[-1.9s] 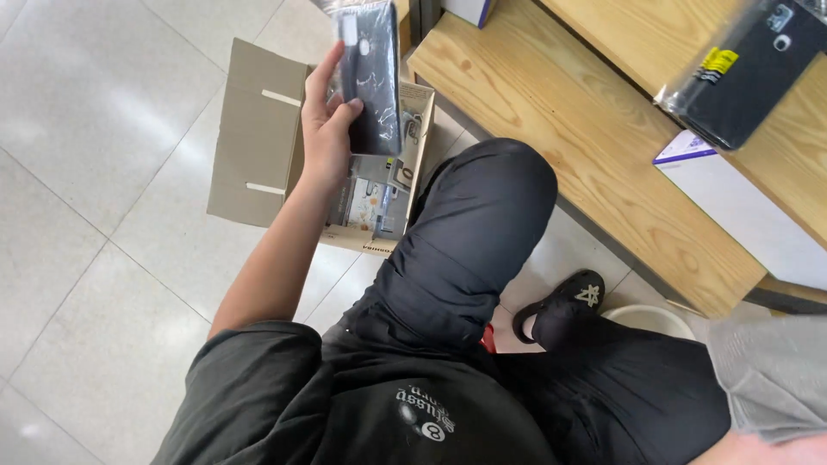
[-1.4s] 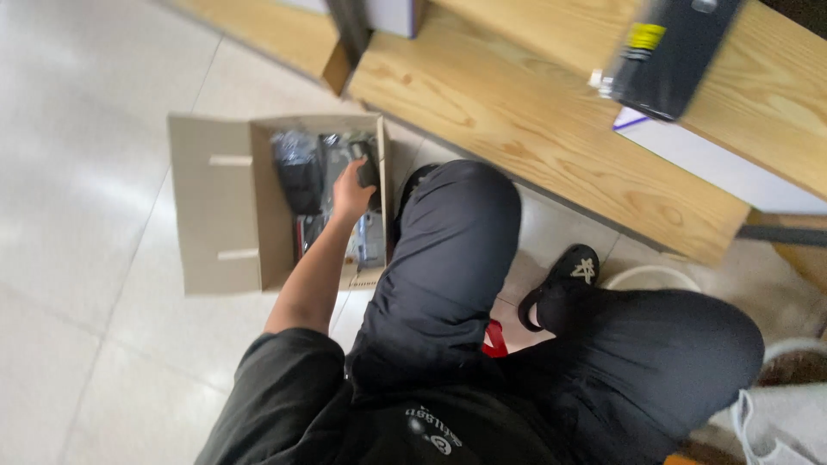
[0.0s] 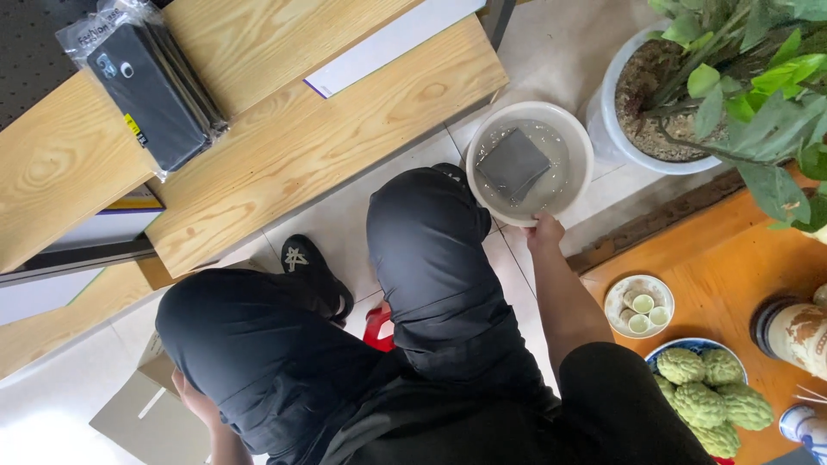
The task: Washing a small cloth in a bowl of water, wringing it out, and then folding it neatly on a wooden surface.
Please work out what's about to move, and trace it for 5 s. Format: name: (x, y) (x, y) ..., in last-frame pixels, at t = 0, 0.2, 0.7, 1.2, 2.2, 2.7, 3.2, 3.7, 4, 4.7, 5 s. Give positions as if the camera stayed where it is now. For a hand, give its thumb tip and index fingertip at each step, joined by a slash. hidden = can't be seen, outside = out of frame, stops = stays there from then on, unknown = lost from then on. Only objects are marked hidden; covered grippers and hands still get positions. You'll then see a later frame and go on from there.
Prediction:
small grey cloth: (513, 164) (507, 169) (495, 167) (408, 158) (291, 274) (285, 280) (286, 295) (310, 276) (305, 280) (298, 282) (313, 270)
white plastic basin: (530, 164) (522, 175) (522, 169) (421, 172) (299, 269) (318, 262) (312, 265) stops
left hand: (205, 394)/(201, 387) (172, 360)/(171, 359) (60, 394)/(36, 391) (7, 401)/outside (196, 256)/(187, 230) (192, 287)/(176, 256) (229, 304)/(230, 294) (318, 299)/(283, 286) (299, 301)/(292, 294) (290, 290)/(281, 261) (299, 291)/(290, 275)
right hand: (533, 211)/(544, 216) (529, 227)/(536, 228) (554, 243)/(557, 237) (527, 262)/(535, 228) (346, 381)/(371, 389) (311, 295)/(307, 291) (314, 302)/(315, 291) (309, 299)/(319, 285) (309, 317)/(311, 306) (297, 282)/(304, 268) (298, 232)/(304, 243)

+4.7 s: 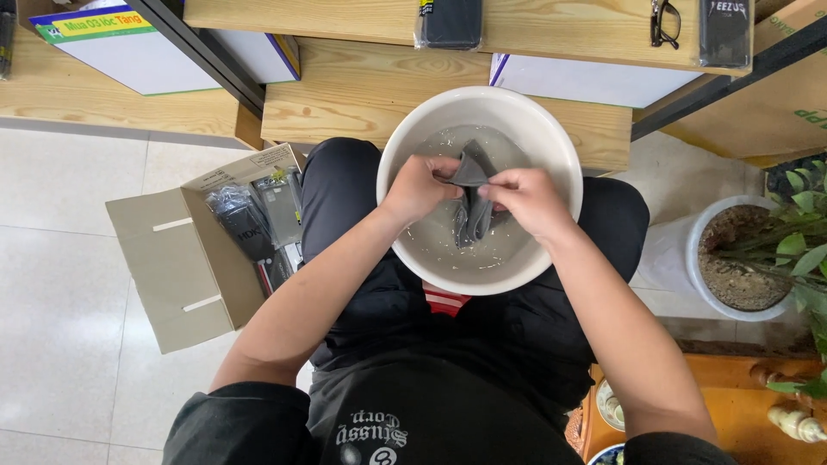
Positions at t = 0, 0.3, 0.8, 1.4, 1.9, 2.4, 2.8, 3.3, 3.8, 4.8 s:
small grey cloth: (470, 194) (489, 192) (474, 191) (475, 193) (472, 196) (479, 198) (472, 194) (486, 206) (478, 191) (473, 175)
left hand: (468, 194)/(472, 169) (467, 201)/(453, 188) (470, 162)/(463, 165) (474, 144)/(486, 162) (462, 183)/(440, 175) (489, 147)/(491, 159) (476, 141)/(485, 156) (488, 157)/(498, 180) (473, 150)/(465, 161) (469, 135)/(477, 148)
right hand: (482, 191)/(486, 186) (524, 153)/(519, 163) (483, 152)/(485, 166) (485, 154)/(473, 177) (486, 191)/(502, 184) (497, 136)/(484, 154) (483, 159)/(471, 178) (499, 145)/(488, 159) (482, 159)/(496, 167) (480, 157)/(469, 182)

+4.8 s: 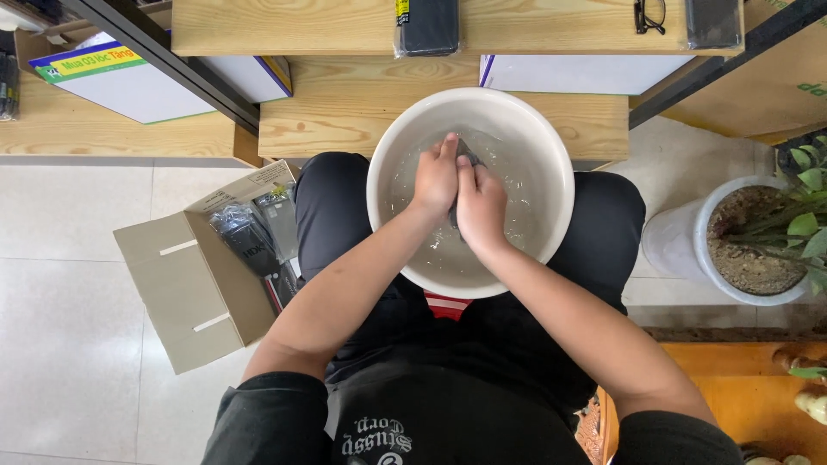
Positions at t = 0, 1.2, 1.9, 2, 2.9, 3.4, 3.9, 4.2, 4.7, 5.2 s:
small grey cloth: (460, 178) (466, 197) (466, 186) (469, 190) (475, 200) (465, 187) (455, 195) (462, 193) (459, 177) (462, 202)
left hand: (452, 139)/(463, 151) (458, 149)/(471, 167) (468, 161)/(469, 168) (472, 150)/(478, 166) (470, 159)/(486, 183) (447, 182)/(432, 179) (434, 169)/(435, 176) (453, 156)/(463, 181) (452, 146)/(468, 161) (458, 161)/(447, 181)
right hand: (464, 160)/(456, 185) (469, 151)/(457, 176) (484, 140)/(483, 152) (484, 137)/(476, 159) (478, 143)/(472, 162) (481, 179)/(498, 175) (463, 178)/(477, 173) (464, 141)/(462, 156) (462, 159)/(454, 179) (468, 172)/(482, 178)

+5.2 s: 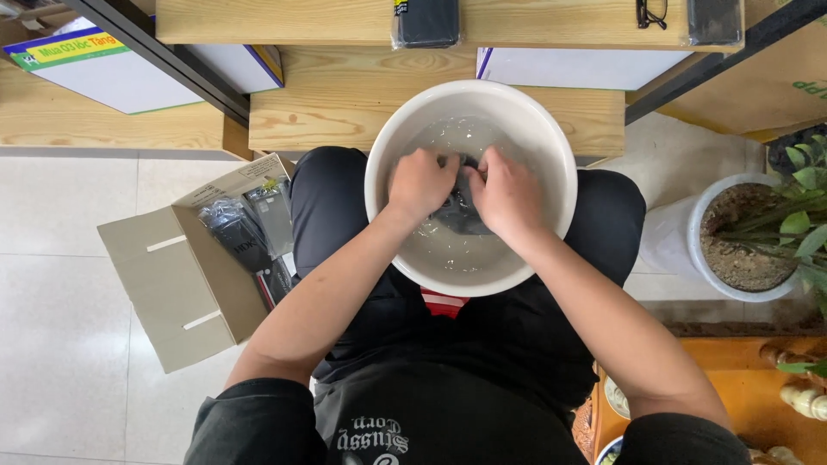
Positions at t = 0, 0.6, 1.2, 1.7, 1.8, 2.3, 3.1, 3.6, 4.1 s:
small grey cloth: (461, 200) (472, 193) (444, 187) (462, 192) (461, 192) (456, 188) (468, 192) (453, 186) (461, 179)
left hand: (457, 158)/(445, 178) (442, 184)/(429, 162) (411, 136)/(431, 170) (426, 186)/(422, 174) (424, 181)/(421, 186) (455, 138)/(462, 155) (461, 153)/(474, 174) (445, 136)/(460, 154) (461, 141)/(438, 142)
right hand: (468, 169)/(482, 176) (494, 150)/(485, 144) (441, 153)/(438, 138) (482, 187)/(491, 180) (479, 177)/(488, 173) (465, 148)/(466, 170) (473, 136)/(473, 155) (463, 158)/(451, 178) (474, 145)/(485, 162)

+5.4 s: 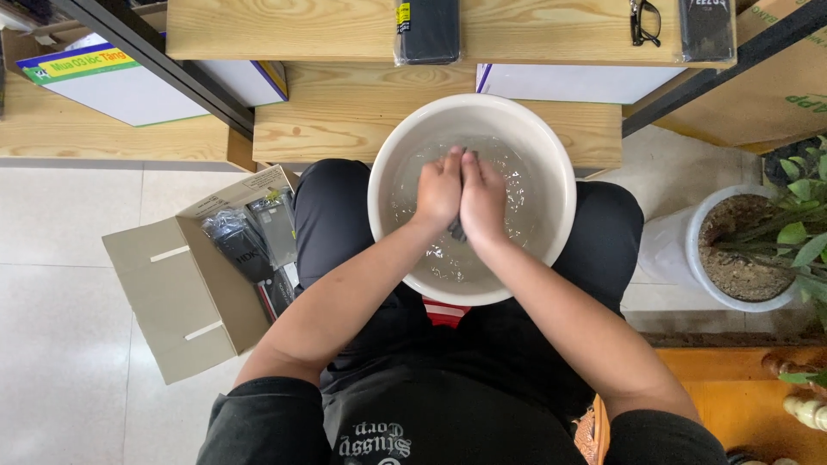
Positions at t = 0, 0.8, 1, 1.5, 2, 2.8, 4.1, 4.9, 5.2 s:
small grey cloth: (460, 200) (462, 202) (463, 197) (464, 193) (472, 196) (463, 196) (477, 194) (471, 175) (479, 171)
left hand: (457, 150)/(470, 174) (451, 147)/(464, 166) (454, 166)/(435, 164) (443, 156)/(444, 169) (468, 160)/(480, 188) (441, 188)/(428, 172) (451, 200)/(457, 198) (451, 209)/(451, 149) (507, 212)/(494, 154)
right hand: (469, 155)/(455, 173) (468, 161)/(463, 183) (472, 177)/(487, 162) (474, 163)/(479, 167) (485, 142)/(476, 162) (481, 196)/(478, 173) (506, 172)/(509, 164) (502, 157)/(500, 158) (487, 151)/(495, 162)

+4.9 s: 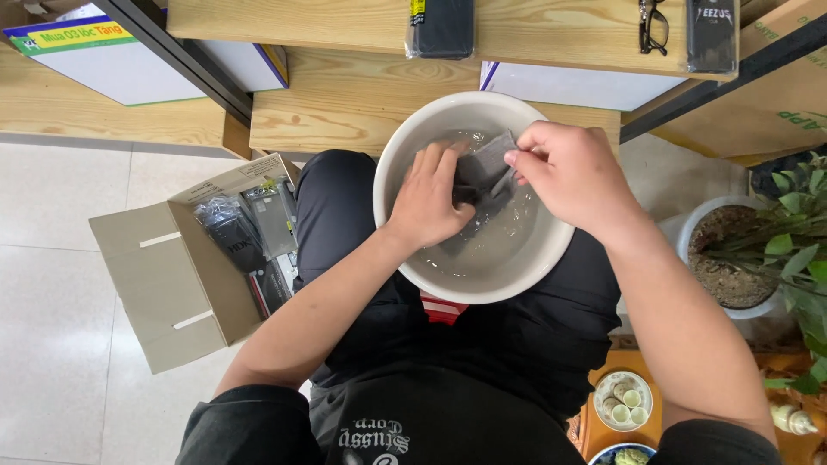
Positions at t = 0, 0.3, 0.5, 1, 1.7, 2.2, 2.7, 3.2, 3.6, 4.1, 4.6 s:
small grey cloth: (485, 174) (497, 171) (509, 163) (473, 153) (483, 165) (480, 172) (489, 179) (492, 223) (471, 191) (472, 179) (485, 158)
left hand: (461, 208)/(464, 147) (521, 213)/(509, 154) (496, 204)/(510, 195) (468, 143)/(468, 118) (463, 163)/(479, 122) (486, 186)/(483, 154) (462, 214)/(472, 149) (475, 185)/(502, 162) (455, 181)/(458, 180) (467, 194)/(466, 203) (464, 169)/(483, 138)
right hand: (519, 158)/(516, 158) (513, 152)/(520, 162) (543, 119)/(551, 132) (511, 191)/(514, 194) (498, 194)/(507, 151) (479, 179)/(482, 136) (467, 198)/(471, 171) (467, 236)/(477, 222) (476, 196)/(480, 190) (489, 166)/(485, 180) (497, 181)/(499, 182)

